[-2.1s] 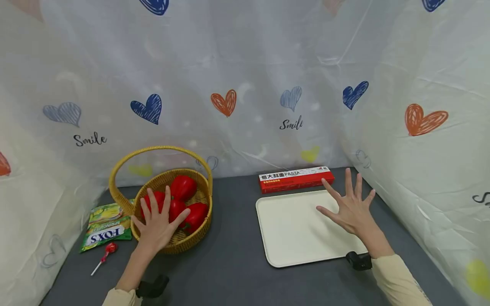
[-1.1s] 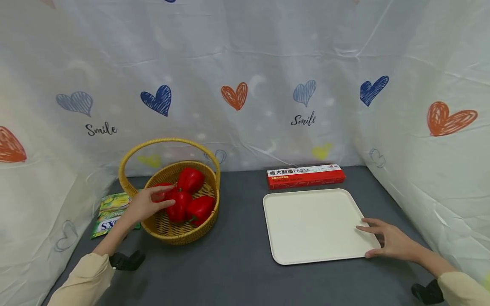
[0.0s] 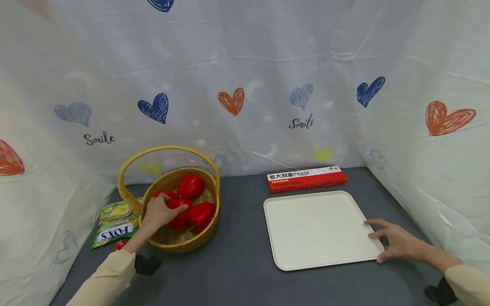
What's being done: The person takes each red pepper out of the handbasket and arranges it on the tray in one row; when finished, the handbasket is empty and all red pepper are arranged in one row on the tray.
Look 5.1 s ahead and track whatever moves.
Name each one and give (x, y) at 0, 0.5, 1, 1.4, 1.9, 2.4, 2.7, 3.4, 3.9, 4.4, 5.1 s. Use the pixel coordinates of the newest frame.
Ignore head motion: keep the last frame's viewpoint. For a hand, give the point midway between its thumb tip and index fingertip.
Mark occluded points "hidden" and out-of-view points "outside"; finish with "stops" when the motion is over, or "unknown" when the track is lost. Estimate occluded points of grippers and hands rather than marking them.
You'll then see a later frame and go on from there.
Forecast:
red bell pepper: (178, 214) (178, 209) (180, 207) (176, 207) (166, 200) (168, 197) (176, 200) (210, 203) (265, 208) (293, 201) (301, 197)
left hand: (175, 204) (173, 205) (175, 203) (171, 203) (159, 194) (159, 192) (167, 194) (202, 197) (259, 202) (289, 195) (298, 192)
right hand: (371, 249) (371, 250) (370, 251) (370, 251) (370, 252) (370, 251) (370, 251) (370, 252) (372, 255) (377, 261) (367, 262)

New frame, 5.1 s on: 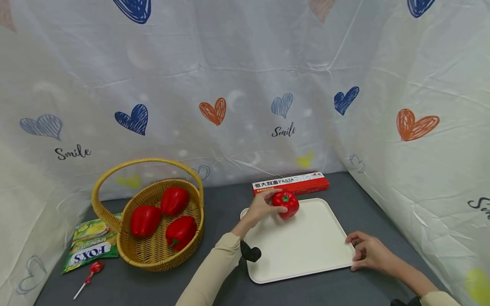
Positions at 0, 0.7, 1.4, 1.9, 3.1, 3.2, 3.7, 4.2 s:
red bell pepper: (286, 204) (300, 202) (310, 200) (318, 198) stops
left hand: (283, 199) (297, 197) (305, 195) (314, 193) (318, 195) (318, 196) (315, 194) (302, 197)

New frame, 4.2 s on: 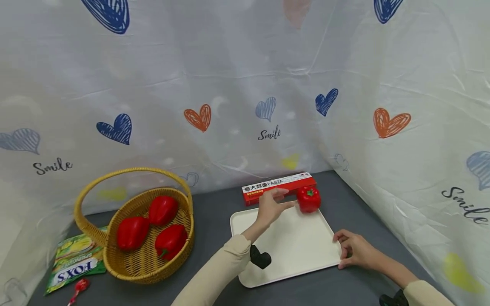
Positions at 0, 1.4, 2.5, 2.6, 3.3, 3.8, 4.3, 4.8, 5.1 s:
red bell pepper: (171, 241) (172, 241) (174, 227) (175, 226) (177, 221) (177, 221) (173, 221) stops
left hand: (289, 197) (168, 246) (171, 221) (172, 221) (179, 217) (175, 216) (170, 215) (161, 214) (165, 215)

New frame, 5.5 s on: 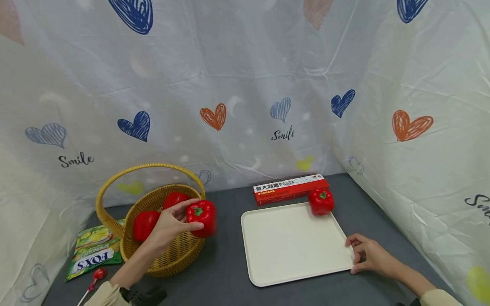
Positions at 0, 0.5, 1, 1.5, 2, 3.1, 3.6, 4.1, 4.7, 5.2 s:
red bell pepper: (201, 218) (253, 213) (278, 208) (282, 209) (283, 209) (298, 203) stops
left hand: (199, 212) (251, 205) (278, 201) (283, 203) (282, 203) (295, 197) (297, 197) (286, 194) (244, 192) (204, 203)

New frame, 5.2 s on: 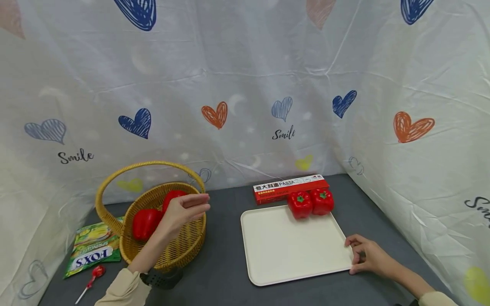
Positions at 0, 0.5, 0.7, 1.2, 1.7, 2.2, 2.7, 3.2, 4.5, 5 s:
red bell pepper: (173, 199) (173, 199) (178, 206) (179, 205) (180, 204) (179, 206) (178, 205) (179, 208) (188, 215) (211, 214)
left hand: (204, 201) (179, 195) (180, 194) (178, 194) (178, 195) (179, 198) (175, 200) (175, 205) (179, 210) (202, 209)

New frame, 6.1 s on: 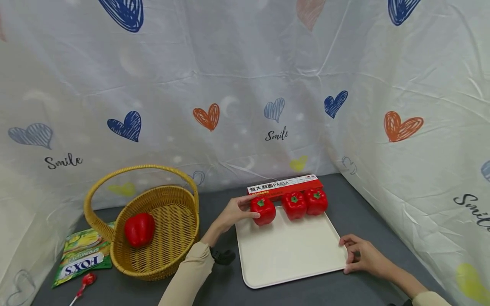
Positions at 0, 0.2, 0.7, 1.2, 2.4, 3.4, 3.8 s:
red bell pepper: (263, 211) (266, 210) (273, 208) stops
left hand: (257, 204) (262, 204) (269, 202) (270, 203) (242, 207) (140, 208) (136, 212)

